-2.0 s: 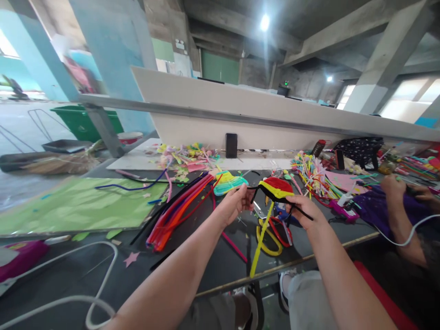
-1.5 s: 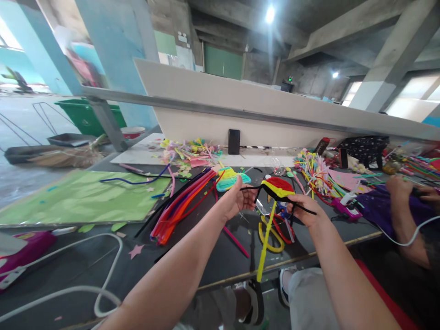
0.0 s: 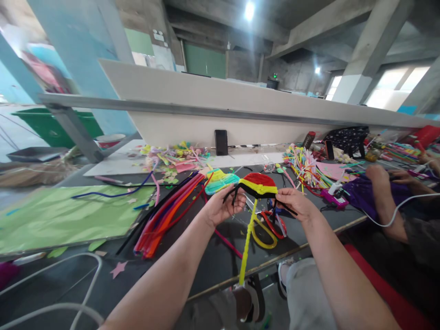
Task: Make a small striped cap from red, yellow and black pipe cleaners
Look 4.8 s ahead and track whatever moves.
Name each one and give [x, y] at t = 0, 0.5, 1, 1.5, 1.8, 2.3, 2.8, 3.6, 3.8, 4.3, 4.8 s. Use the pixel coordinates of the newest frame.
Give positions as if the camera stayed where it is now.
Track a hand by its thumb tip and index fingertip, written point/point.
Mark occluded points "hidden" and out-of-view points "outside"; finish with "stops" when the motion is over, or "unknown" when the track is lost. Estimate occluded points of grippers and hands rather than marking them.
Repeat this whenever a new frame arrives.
red, yellow and black pipe cleaner cap: [258, 186] [254, 187] [252, 185] [248, 184] [248, 185] [246, 183] [245, 183] stops
left hand: [233, 185]/[242, 192] [253, 201]/[253, 204] [251, 195]/[253, 202] [248, 195]/[249, 201] stops
right hand: [276, 197]/[275, 199] [271, 197]/[271, 200] [272, 193]/[270, 198] [266, 201]/[267, 204] [267, 200]/[267, 203] [262, 202]/[262, 204] [267, 198]/[261, 199] [263, 195]/[262, 197] [262, 195]/[263, 197] [265, 197]/[264, 197] [258, 200]/[261, 199]

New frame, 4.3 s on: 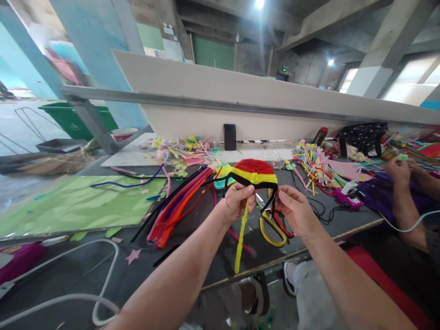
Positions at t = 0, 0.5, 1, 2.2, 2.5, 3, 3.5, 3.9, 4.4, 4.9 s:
red, yellow and black pipe cleaner cap: [254, 174] [255, 175] [255, 176] [256, 176] [256, 175] [256, 176] [256, 176] [255, 175] [274, 183] [272, 186]
right hand: [278, 194]/[277, 194] [271, 196]/[273, 195] [276, 191]/[274, 193] [281, 187]/[282, 187] [276, 189]/[277, 189] [274, 187]/[274, 189] [274, 188]/[275, 192] [286, 182]/[274, 185] [285, 183]/[284, 187] [282, 184]/[281, 191]

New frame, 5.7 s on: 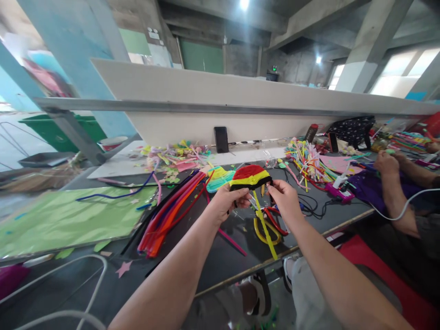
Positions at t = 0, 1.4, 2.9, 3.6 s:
left hand: [249, 190]/[248, 190] [250, 192]/[248, 191] [240, 182]/[235, 187] [239, 182]/[236, 189]
right hand: [269, 186]/[266, 186] [274, 183]/[272, 189] [272, 188]/[270, 191] [272, 189]/[269, 195]

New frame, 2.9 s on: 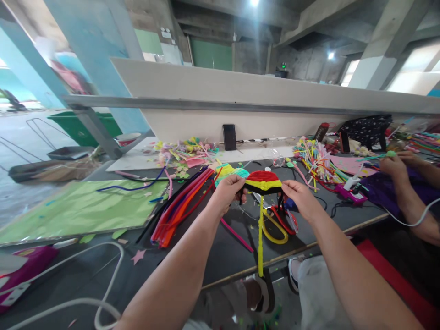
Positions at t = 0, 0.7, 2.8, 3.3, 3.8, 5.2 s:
red, yellow and black pipe cleaner cap: [263, 183] [263, 183] [259, 184] [270, 173] [267, 174] [256, 177]
black pipe cleaner: hidden hidden hidden [222, 174] [224, 182] [251, 203]
left hand: [249, 179]/[244, 184] [248, 180]/[245, 186] [156, 164]/[149, 165] [228, 172]/[222, 174] [232, 184]/[226, 184] [260, 202]/[258, 201]
right hand: [281, 186]/[279, 189] [281, 188]/[278, 194] [277, 191]/[278, 192] [288, 185]/[288, 187] [284, 185]/[285, 186] [277, 186]/[272, 188]

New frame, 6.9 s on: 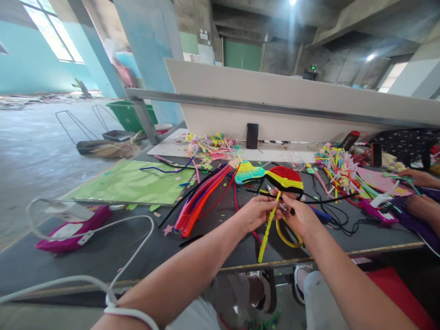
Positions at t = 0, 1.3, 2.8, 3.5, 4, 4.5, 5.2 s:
red, yellow and black pipe cleaner cap: [285, 180] [281, 182] [285, 181] [278, 182] [283, 186] [279, 185] [289, 196]
black pipe cleaner: [309, 202] [306, 202] [316, 201] [308, 204] [275, 188] [291, 189] [300, 195]
left hand: [279, 204]/[280, 203] [268, 198]/[274, 188] [278, 199]/[280, 197] [277, 198]/[272, 200] [280, 208]/[278, 206] [279, 200]/[275, 201] [286, 208]/[280, 210]
right hand: [282, 196]/[280, 192] [280, 200]/[278, 197] [289, 194]/[292, 191] unknown

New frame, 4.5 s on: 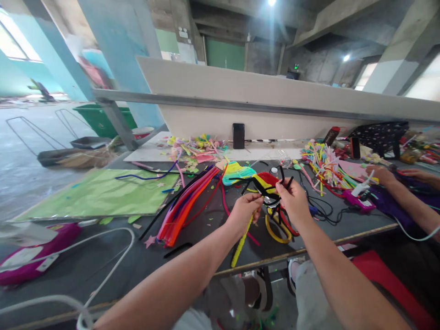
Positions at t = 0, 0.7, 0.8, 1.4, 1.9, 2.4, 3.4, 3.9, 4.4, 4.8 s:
red, yellow and black pipe cleaner cap: [266, 183] [276, 194] [277, 194] [276, 194] [284, 203] [283, 202] [267, 183] [263, 178] stops
black pipe cleaner: [278, 186] [286, 191] [287, 191] [287, 194] [287, 195] [290, 191] [269, 172] [265, 169] [267, 168] [262, 167]
left hand: [266, 198]/[263, 199] [273, 205]/[268, 208] [273, 206]/[268, 208] [272, 205]/[266, 207] [277, 213]/[271, 213] [276, 212]/[269, 213] [262, 196]/[259, 198] [260, 193]/[259, 195] [262, 194]/[260, 196] [263, 195]/[261, 197]

